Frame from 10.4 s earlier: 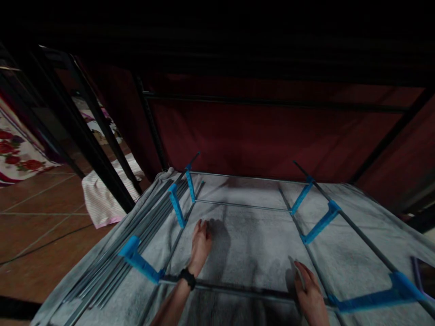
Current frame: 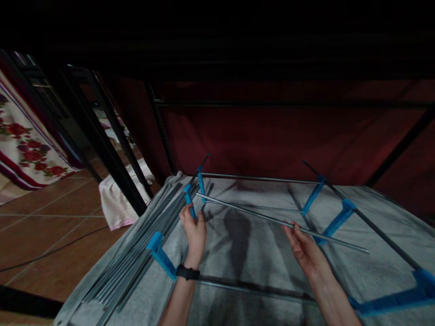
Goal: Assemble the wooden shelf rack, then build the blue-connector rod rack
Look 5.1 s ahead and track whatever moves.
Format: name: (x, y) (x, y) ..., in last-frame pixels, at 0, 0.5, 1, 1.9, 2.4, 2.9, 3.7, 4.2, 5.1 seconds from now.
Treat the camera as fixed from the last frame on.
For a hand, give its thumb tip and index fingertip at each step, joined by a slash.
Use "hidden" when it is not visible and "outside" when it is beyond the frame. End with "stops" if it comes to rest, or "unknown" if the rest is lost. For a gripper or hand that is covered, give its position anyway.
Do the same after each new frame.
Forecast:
metal rod rack frame with blue connectors: (253, 228) (252, 228) (253, 228) (263, 220) (263, 220) (263, 220) (261, 216) stops
gray metal rod: (275, 220) (269, 215) (276, 211) (262, 200) (261, 198) (260, 199) (255, 200) stops
left hand: (199, 213)/(194, 203) (191, 201)/(189, 194) (190, 200)/(190, 195) (213, 212)/(209, 202) (332, 206)/(331, 203) (354, 207)/(345, 209) (347, 209)/(339, 213) stops
right hand: (295, 227)/(296, 227) (291, 222)/(294, 224) (294, 217)/(294, 218) (293, 200)/(290, 203) (300, 201)/(288, 204) (301, 219)/(301, 227) (393, 243)/(379, 229) stops

